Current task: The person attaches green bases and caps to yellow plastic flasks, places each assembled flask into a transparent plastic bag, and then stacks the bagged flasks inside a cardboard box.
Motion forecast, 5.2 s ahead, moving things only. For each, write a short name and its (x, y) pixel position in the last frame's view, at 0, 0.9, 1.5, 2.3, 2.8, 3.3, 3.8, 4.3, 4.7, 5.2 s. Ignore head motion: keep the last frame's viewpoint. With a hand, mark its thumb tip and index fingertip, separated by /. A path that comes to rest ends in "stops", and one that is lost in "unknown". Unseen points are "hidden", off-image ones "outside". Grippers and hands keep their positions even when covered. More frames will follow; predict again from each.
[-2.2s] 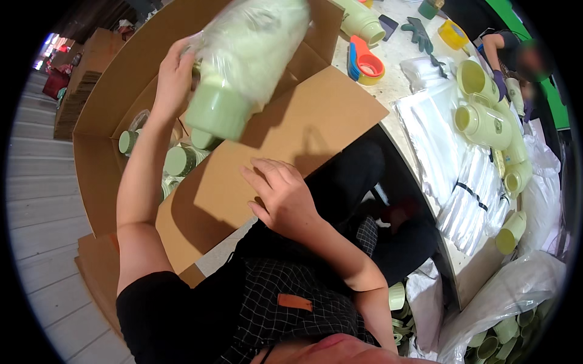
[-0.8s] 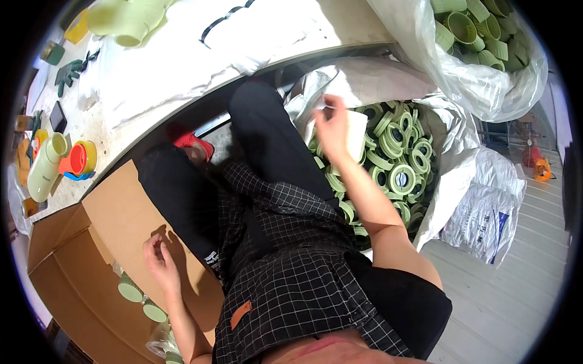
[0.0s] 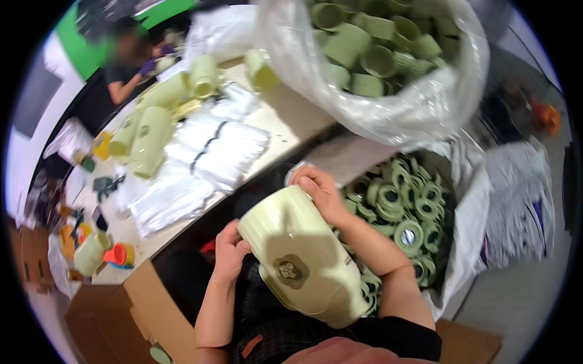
yellow flask with handle: (301, 257) (223, 262) (212, 268) (260, 264) (249, 278) (259, 272) (260, 281) (266, 289) (244, 303) (252, 264)
green flask cap: hidden (263, 229) (258, 306) (247, 311) (246, 310) (246, 310) hidden hidden hidden hidden
green ring base: hidden hidden hidden (339, 217) (253, 249) (259, 244) (267, 256) (281, 268) (252, 291) (246, 230)
yellow flask shell: hidden hidden hidden (237, 183) (237, 183) (237, 183) (237, 183) (237, 183) (235, 207) (261, 87)
left hand: (252, 238)/(253, 222) (188, 280)/(197, 272) (188, 278)/(177, 254) (233, 281)/(229, 265) (226, 288)/(227, 271) (257, 299)/(241, 278) (246, 304)/(232, 279) (246, 317)/(230, 297) (221, 329)/(214, 308) (234, 284)/(222, 269)
right hand: (307, 176)/(305, 170) (275, 220)/(254, 203) (278, 276)/(274, 257) (347, 198)/(345, 197) (271, 278)/(253, 248) (265, 255)/(259, 235) (266, 255)/(266, 230) (231, 235)/(223, 214) (247, 188)/(240, 183) (249, 119)/(246, 98)

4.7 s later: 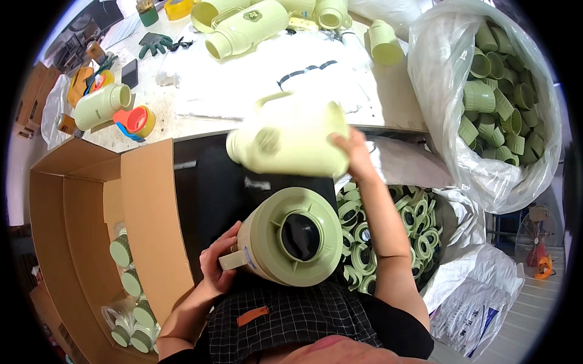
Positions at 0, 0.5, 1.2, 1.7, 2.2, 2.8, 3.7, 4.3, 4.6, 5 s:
yellow flask with handle: (264, 241) (294, 206) (306, 205) (293, 209) (295, 202) (295, 202) (101, 213) (132, 198) (134, 179) hidden
green flask cap: hidden hidden hidden (248, 239) (249, 239) (249, 239) (119, 279) (121, 200) (117, 188) (117, 188)
green ring base: (297, 237) (323, 172) (328, 180) (331, 180) (333, 175) (333, 175) hidden hidden hidden hidden
transparent plastic bag: hidden hidden (240, 88) (242, 96) (263, 93) (326, 141) (99, 202) (130, 194) (134, 176) hidden
yellow flask shell: (290, 138) (387, 60) stops
yellow flask with handle: (248, 29) (248, 29) (248, 29) (248, 29) (248, 29) (248, 29) (248, 29) (248, 29) (254, 26) (258, 182)
left hand: (235, 263)/(237, 234) (272, 218)/(266, 196) (285, 224)/(286, 199) (255, 79)/(250, 82) (265, 76)/(270, 84) (287, 139)/(289, 139) (110, 251)/(109, 243) (125, 205)/(134, 212) (97, 198)/(94, 198) (187, 176)/(201, 175)
right hand: (335, 133)/(328, 123) (422, 93)/(402, 66) (334, 185)/(304, 146) (326, 168)/(309, 151) (308, 138)/(312, 131) (362, 143)/(362, 143) (215, 286)/(173, 255) (248, 99)/(241, 78) (243, 52)/(229, 27) (303, 204)/(309, 132)

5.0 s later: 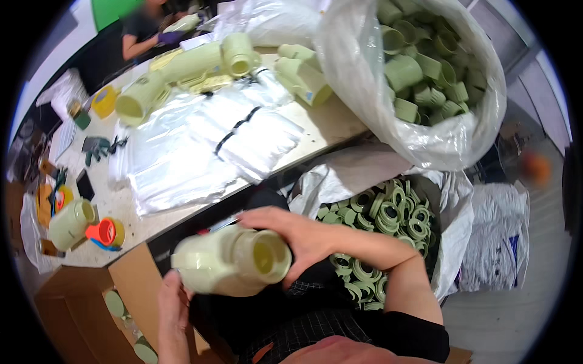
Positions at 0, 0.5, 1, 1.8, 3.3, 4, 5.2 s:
yellow flask with handle: (228, 261) (267, 278) (254, 244) (262, 251) (270, 279) (270, 265) (265, 264)
green flask cap: hidden (404, 73) (345, 206) (279, 297) hidden (244, 296) hidden
green ring base: hidden hidden hidden hidden (290, 255) (292, 230) (285, 225)
transparent plastic bag: hidden hidden hidden hidden (181, 191) (222, 187) (240, 204)
left hand: (170, 272)/(182, 265) (222, 290)/(224, 280) (200, 271)/(209, 258) (258, 261)/(234, 228) (263, 289)/(249, 268) (221, 186)/(223, 166) (228, 183)/(235, 187)
right hand: (276, 263)/(251, 201) (386, 70)/(417, 89) (353, 209)/(349, 164) (323, 243)/(317, 241) (305, 262)/(294, 233) (292, 225)/(280, 203) (243, 194)/(241, 193)

